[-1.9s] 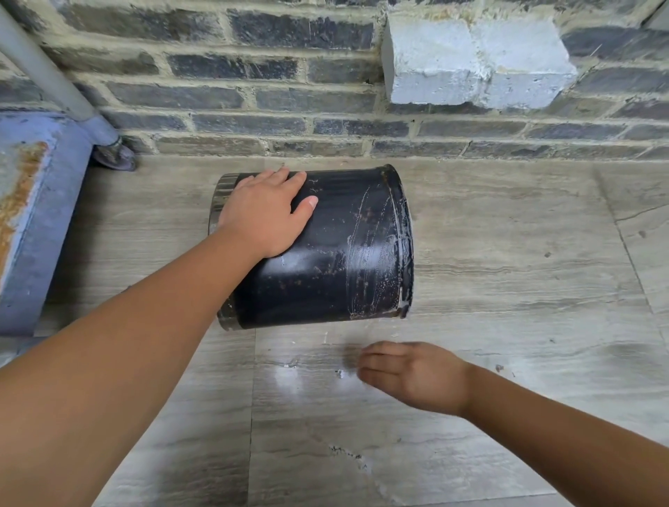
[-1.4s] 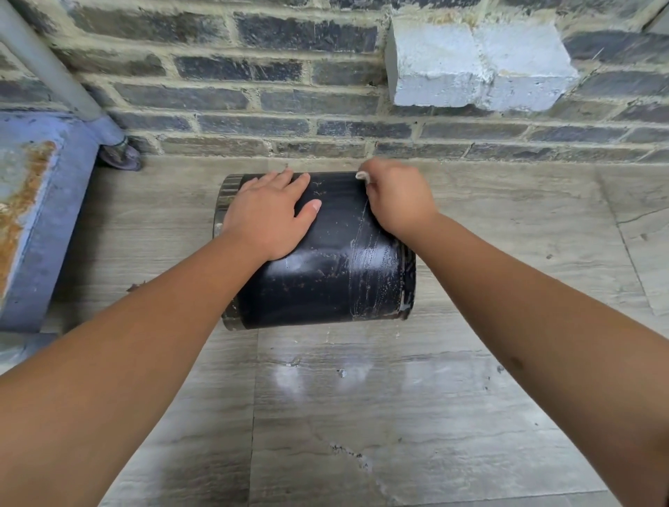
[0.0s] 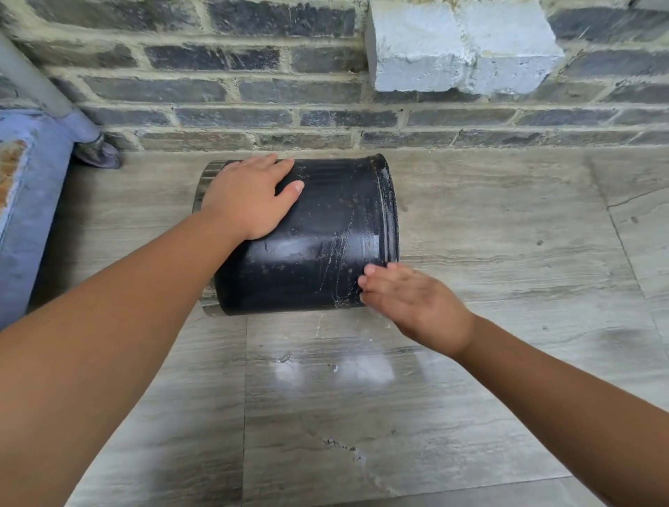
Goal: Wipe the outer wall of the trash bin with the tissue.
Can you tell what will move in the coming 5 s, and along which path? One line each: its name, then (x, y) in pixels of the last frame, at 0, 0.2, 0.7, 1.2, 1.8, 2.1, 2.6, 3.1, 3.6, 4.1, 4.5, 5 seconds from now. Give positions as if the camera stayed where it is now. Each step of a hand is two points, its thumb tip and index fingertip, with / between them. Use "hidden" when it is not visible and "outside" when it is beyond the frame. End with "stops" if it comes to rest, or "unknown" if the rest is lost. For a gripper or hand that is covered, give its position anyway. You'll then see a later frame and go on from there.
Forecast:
crumpled white tissue: hidden hidden (361, 208) (371, 240) (383, 276) (380, 225) (374, 136) (380, 270) (372, 139) (351, 238) (357, 338) (343, 163)
left hand: (299, 182)/(289, 156) (299, 179)/(290, 154) (305, 206)/(289, 169) (306, 191)/(290, 158) (306, 193)/(292, 158) (307, 191)/(292, 155) (304, 214)/(290, 172) (307, 201)/(292, 163) (306, 207)/(290, 167) (306, 199)/(290, 161) (306, 194)/(291, 159) (305, 200)/(291, 162)
right hand: (381, 297)/(364, 295) (388, 342)/(373, 339) (367, 211)/(352, 196) (368, 337)/(351, 339) (387, 285)/(371, 279) (401, 339)/(373, 330) (376, 140)/(370, 132) (404, 268)/(375, 258) (376, 143)/(370, 132) (377, 230)/(348, 222) (363, 321)/(342, 319) (365, 164)/(344, 155)

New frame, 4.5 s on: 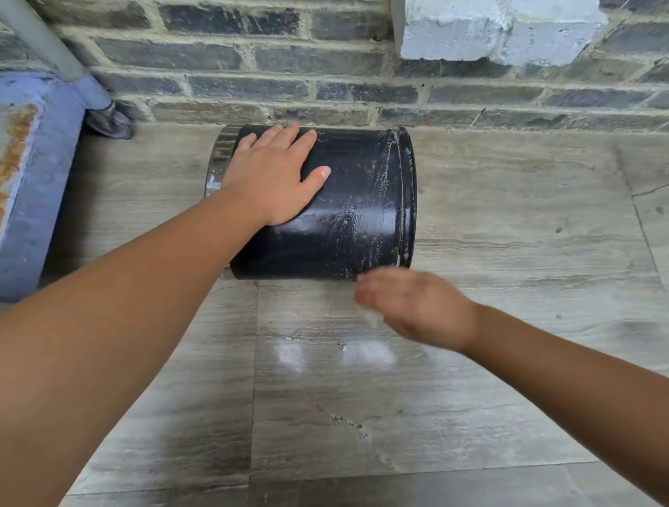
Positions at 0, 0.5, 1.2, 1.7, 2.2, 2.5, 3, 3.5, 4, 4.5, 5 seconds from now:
black trash bin with metal rim: (311, 203) (311, 206) (313, 212) (314, 204) (288, 224) (281, 246) (282, 232) (282, 231) (279, 234) stops
crumpled white tissue: (371, 316) (363, 136) (354, 235) (347, 310) (424, 198) (337, 158) hidden hidden hidden hidden hidden
left hand: (324, 167)/(309, 130) (324, 173)/(309, 134) (251, 193)/(200, 131) (249, 242)/(249, 240) (195, 189)/(211, 197) (184, 164)/(146, 112) (254, 181)/(251, 156) (254, 177)/(251, 151) (254, 183)/(248, 154) (245, 194)/(237, 174) (243, 179)/(237, 171)
right hand: (378, 299)/(357, 296) (387, 137)/(364, 128) (365, 312)/(352, 311) (341, 318)/(332, 286) (411, 204)/(437, 154) (329, 159)/(333, 128) (310, 162)/(315, 167) (376, 127)/(372, 129) (338, 139)/(341, 146) (266, 148)/(259, 150) (284, 152)/(279, 157)

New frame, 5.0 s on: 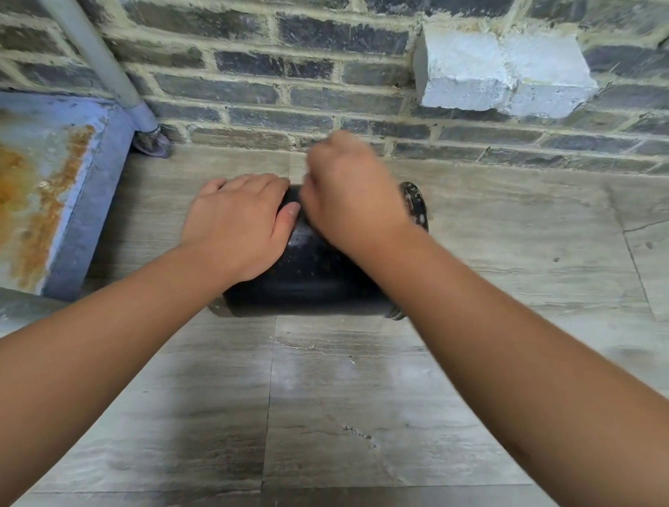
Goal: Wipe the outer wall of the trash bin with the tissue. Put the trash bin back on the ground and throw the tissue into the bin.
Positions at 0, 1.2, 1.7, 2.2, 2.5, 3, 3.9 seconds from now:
black trash bin with metal rim: (311, 251) (311, 243) (312, 229) (313, 214) (311, 200) (293, 194) (310, 214)
crumpled white tissue: hidden hidden (378, 174) (391, 139) (404, 134) (409, 145) (420, 172)
left hand: (289, 203)/(279, 194) (293, 189)/(284, 177) (292, 201)/(278, 168) (274, 212)/(249, 159) (251, 214)/(244, 199) (245, 180)/(244, 162) (323, 275)/(335, 270)
right hand: (325, 182)/(322, 186) (363, 181)/(360, 180) (375, 171)/(372, 162) (380, 136)/(379, 126) (385, 134)/(390, 125) (404, 163)/(414, 155) (399, 197)/(405, 142)

